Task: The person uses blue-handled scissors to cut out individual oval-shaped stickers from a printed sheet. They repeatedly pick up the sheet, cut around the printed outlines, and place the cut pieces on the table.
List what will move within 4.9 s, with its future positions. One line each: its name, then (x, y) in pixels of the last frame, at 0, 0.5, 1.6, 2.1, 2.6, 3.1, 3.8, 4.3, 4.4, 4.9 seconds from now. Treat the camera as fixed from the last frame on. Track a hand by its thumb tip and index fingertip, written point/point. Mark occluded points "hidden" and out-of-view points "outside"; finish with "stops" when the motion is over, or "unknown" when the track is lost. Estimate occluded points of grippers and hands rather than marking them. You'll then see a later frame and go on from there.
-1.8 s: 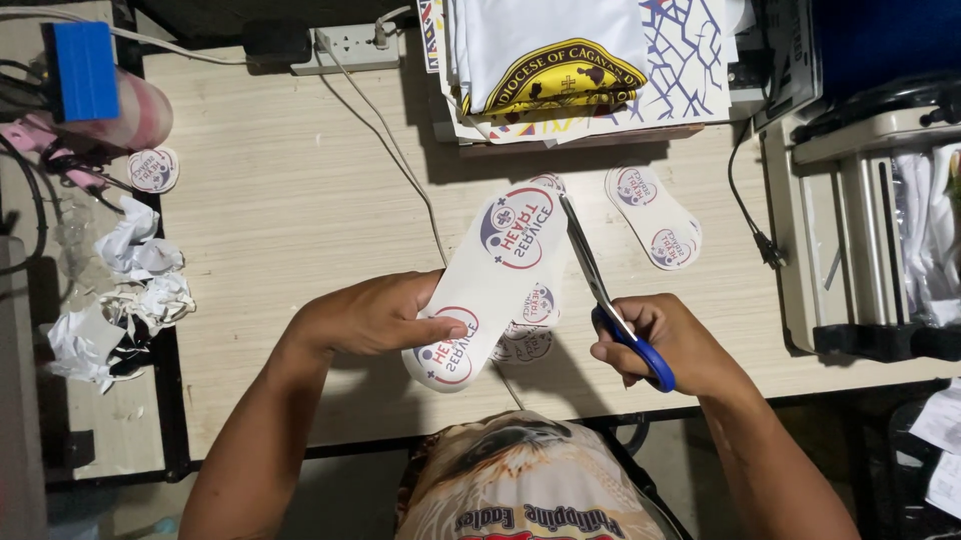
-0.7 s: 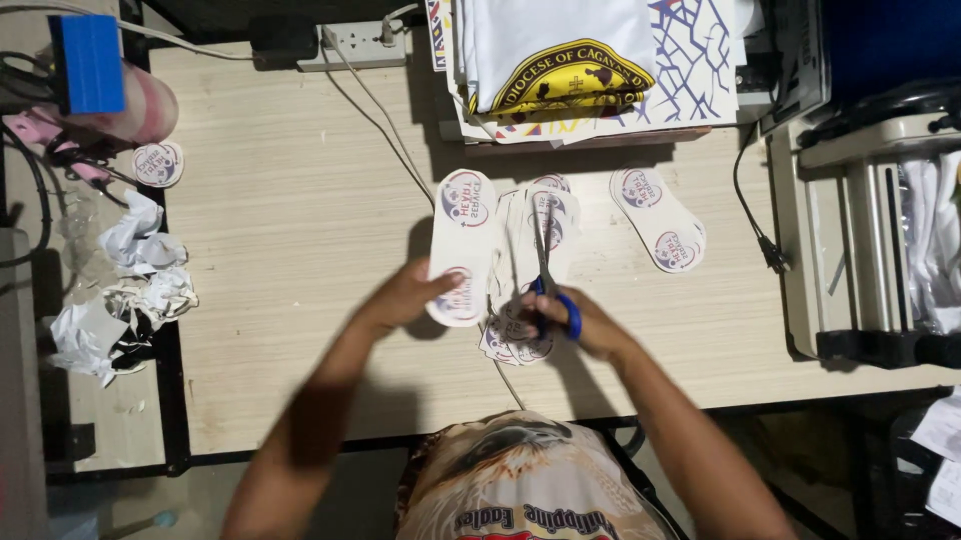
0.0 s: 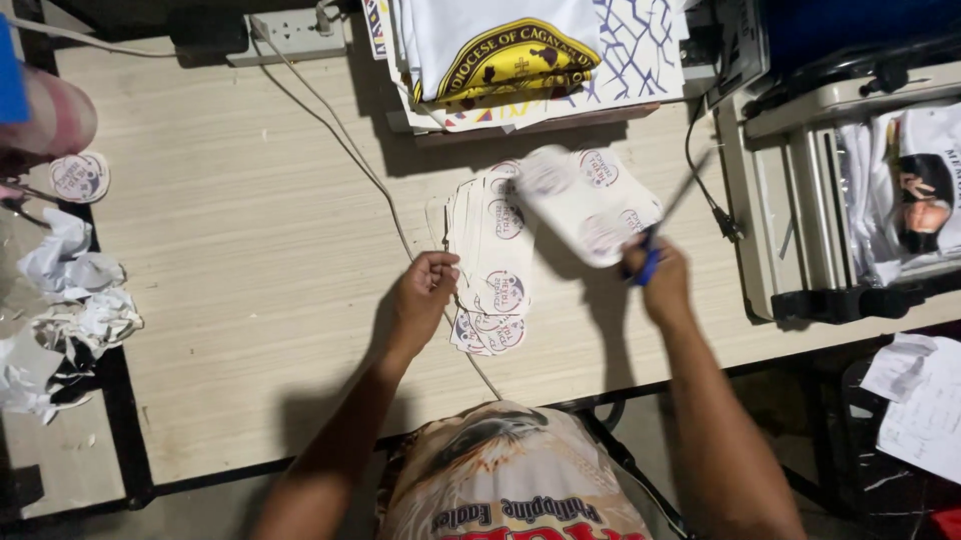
blue-handled scissors: (661, 228) (687, 234) (565, 268) (577, 272) (581, 251) (562, 254) (519, 302) (524, 301) (524, 301) (540, 309)
printed two-logo paper sticker: (578, 207) (624, 196) (616, 211) stops
printed two-logo paper sticker: (505, 255) (505, 255) (511, 254) (517, 249) (532, 291) (432, 275) (397, 264) (399, 266) (395, 262) (393, 239)
left hand: (457, 273)/(459, 264) (489, 296)/(490, 268) (514, 324)/(515, 290) (506, 295)/(509, 285) (498, 315)/(499, 285) (480, 279)/(484, 277) (460, 259)/(468, 252) stops
right hand: (625, 247)/(630, 246) (657, 242)/(672, 249) (542, 286)/(552, 287) (559, 282)/(551, 285) (547, 284)/(545, 274) (528, 288)/(531, 277) (501, 352)/(502, 336) (505, 348)/(509, 337) (505, 349)/(512, 340) (536, 357)/(534, 349)

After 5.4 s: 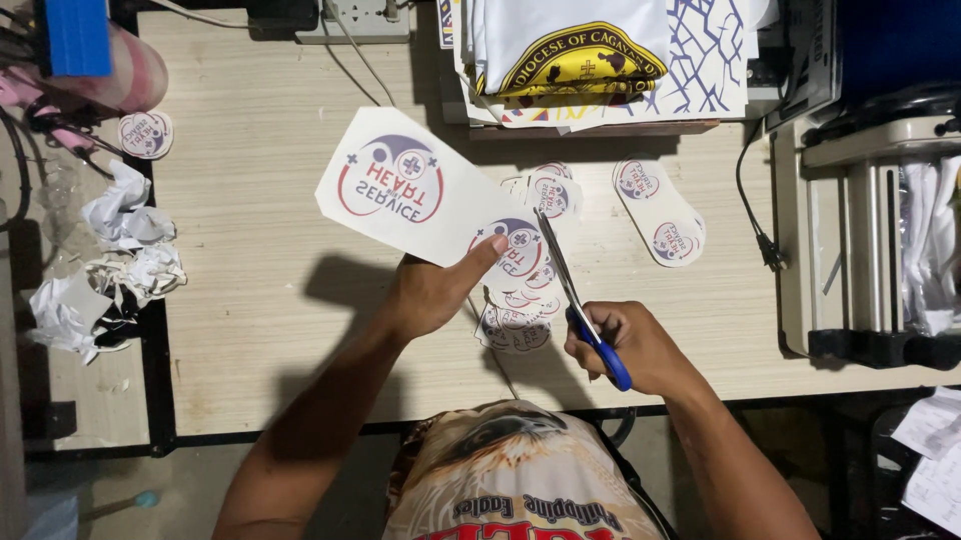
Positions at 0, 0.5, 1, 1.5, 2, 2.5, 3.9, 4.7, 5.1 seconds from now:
blue-handled scissors: (578, 306) (551, 314) (550, 308) (558, 315) (557, 312) (563, 304) (578, 280) (589, 267) (601, 274)
printed two-logo paper sticker: (443, 206) (465, 188) (482, 180) (485, 178) (490, 177) (515, 195) (533, 224) (534, 239) (521, 247)
left hand: (502, 241)/(498, 228) (510, 240)/(498, 216) (516, 253)/(510, 228) (515, 254)/(511, 227) (515, 253)/(508, 213) (526, 272)/(520, 226) (537, 298)/(531, 252) (526, 316)/(533, 264) (496, 319)/(510, 258)
right hand: (571, 350)/(576, 351) (533, 358)/(538, 358) (531, 355)/(536, 354) (539, 354)/(546, 359) (541, 355)/(542, 359) (538, 345)/(541, 349) (541, 312)/(539, 313) (554, 301)/(565, 312) (579, 313)/(591, 322)

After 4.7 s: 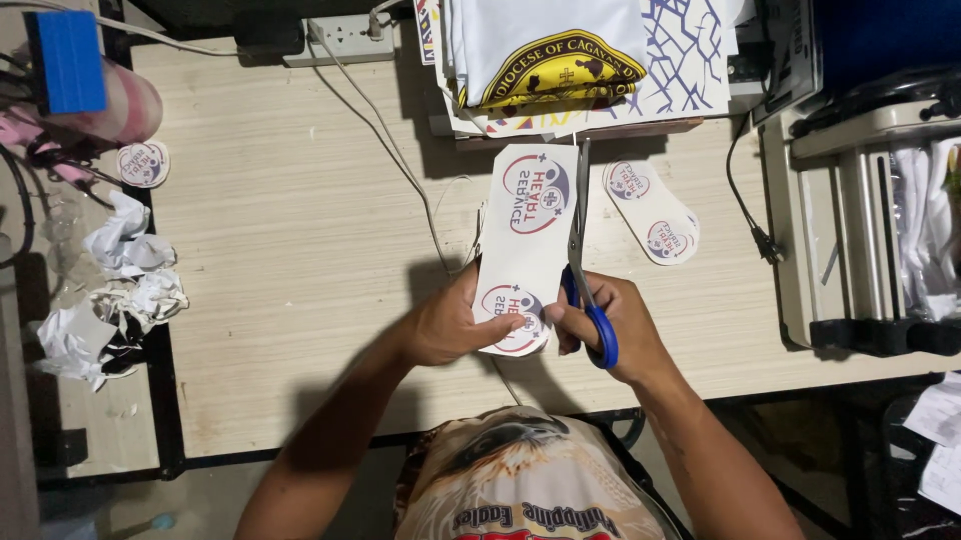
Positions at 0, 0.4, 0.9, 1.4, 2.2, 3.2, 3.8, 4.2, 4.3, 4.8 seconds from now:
blue-handled scissors: (580, 273) (593, 279) (619, 286) (557, 306) (558, 296) (570, 303) (583, 300) (603, 308) (601, 308) (553, 325)
printed two-logo paper sticker: (524, 249) (512, 257) (498, 264) (458, 254) (452, 270) (438, 257) (441, 255) (437, 241) (435, 214) (461, 180)
left hand: (520, 325)/(525, 273) (491, 330)/(502, 268) (465, 333)/(485, 265) (542, 302)/(531, 258) (524, 255)/(534, 246) (511, 264)/(519, 246) (511, 280)/(517, 268) (507, 289)/(523, 207) (495, 272)/(506, 207) (515, 256)/(520, 241)
right hand: (546, 309)/(559, 319) (573, 319)/(586, 328) (607, 327)/(621, 332) (531, 338)/(539, 347) (532, 336)/(540, 343) (552, 346)/(559, 349) (568, 340)/(576, 343) (601, 354)/(612, 356) (600, 353)/(613, 358) (530, 367)/(535, 366)

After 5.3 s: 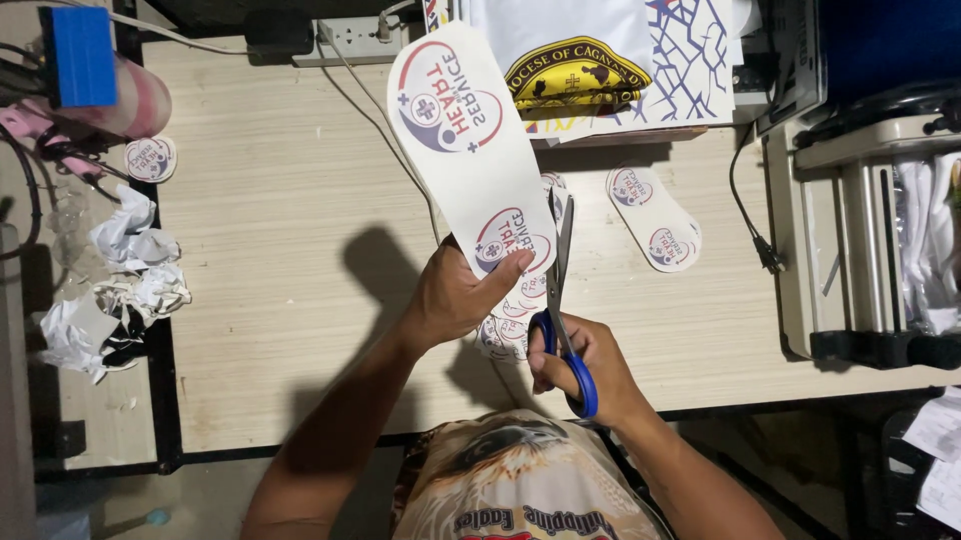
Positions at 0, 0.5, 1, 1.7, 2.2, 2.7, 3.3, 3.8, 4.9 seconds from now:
blue-handled scissors: (556, 315) (564, 319) (565, 315) (568, 306) (571, 298) (578, 290) (586, 273) (589, 275) (571, 306)
printed two-logo paper sticker: (479, 165) (487, 163) (498, 171) (513, 184) (522, 200) (535, 217) (541, 231) (540, 235) (523, 273)
left hand: (527, 256)/(531, 241) (525, 262)/(529, 251) (527, 272)/(529, 253) (530, 285)/(530, 265) (535, 292)/(536, 266) (542, 309)/(542, 282) (541, 319)/(553, 294) (537, 321)/(556, 300) (514, 244)/(521, 227)
right hand: (531, 358)/(536, 360) (547, 361)/(556, 368) (541, 359)/(550, 362) (540, 351)/(549, 355) (539, 341)/(550, 350) (540, 325)/(540, 334) (549, 309)/(543, 311) (549, 313)/(544, 312) (537, 354)/(527, 316)

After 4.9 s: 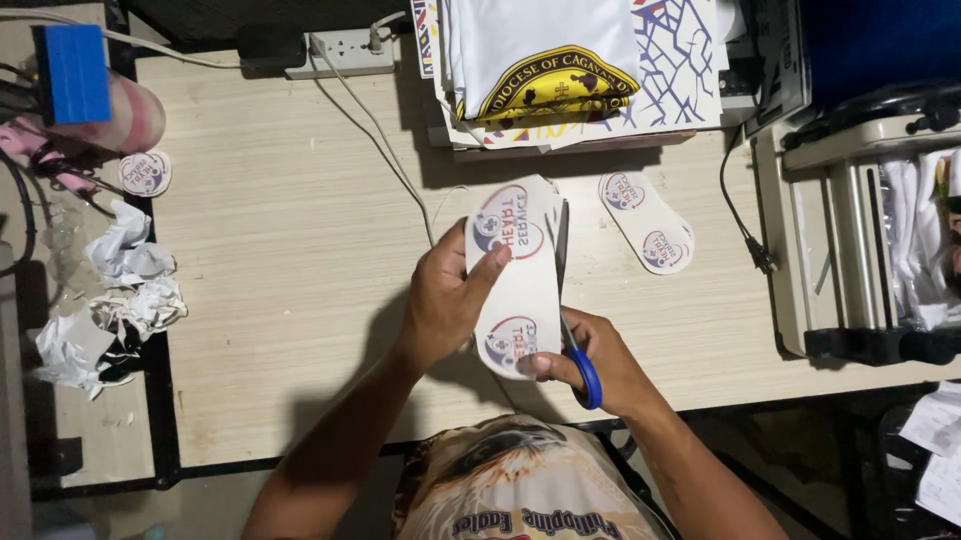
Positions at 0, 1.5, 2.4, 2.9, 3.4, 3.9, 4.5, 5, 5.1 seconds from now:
blue-handled scissors: (565, 312) (570, 308) (587, 319) (605, 329) (614, 329) (589, 304) (719, 252) (627, 296) (611, 292)
printed two-logo paper sticker: (515, 280) (519, 298) (493, 311) (479, 324) (473, 326) (503, 297) (646, 232) stops
left hand: (505, 252)/(512, 236) (518, 274)/(529, 232) (503, 284)/(519, 237) (495, 297)/(516, 251) (491, 297)/(510, 258) (478, 272)/(485, 267) (511, 297)/(512, 282) (518, 255)/(529, 247) (521, 253)/(529, 248)
right hand: (532, 360)/(521, 323) (545, 361)/(540, 346) (573, 368)/(590, 373) (601, 375)/(618, 376) (610, 373)/(623, 371) (550, 336)/(556, 332) (689, 261)/(697, 262) (607, 316)/(612, 311) (587, 317)/(598, 313)

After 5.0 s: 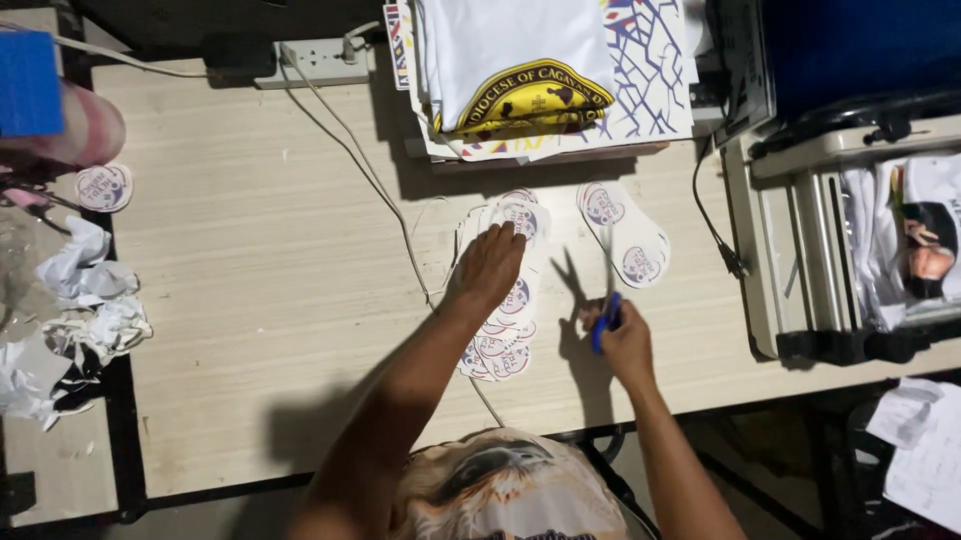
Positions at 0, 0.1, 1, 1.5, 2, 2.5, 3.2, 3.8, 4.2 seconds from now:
blue-handled scissors: (610, 293) (594, 289) (547, 275) (589, 278) (595, 296) (580, 298) (543, 304) (556, 290) (528, 327)
printed two-logo paper sticker: (517, 260) (517, 260) (517, 260) (517, 260) (520, 255) (520, 272) (490, 311) (431, 279) (416, 265)
left hand: (501, 254)/(512, 246) (504, 251)/(511, 246) (120, 296)/(102, 293) (408, 291)/(404, 268) (508, 312)/(520, 291) (520, 318)/(513, 316) (472, 325)/(485, 288) (480, 302)/(479, 278) (478, 280)/(478, 266)
right hand: (590, 313)/(595, 308) (571, 315)/(581, 310) (529, 303)/(544, 294) (565, 298)/(577, 293) (574, 312)/(577, 311) (553, 315)/(554, 315) (531, 339)/(536, 334) (519, 334)/(538, 324) (507, 381)/(513, 368)

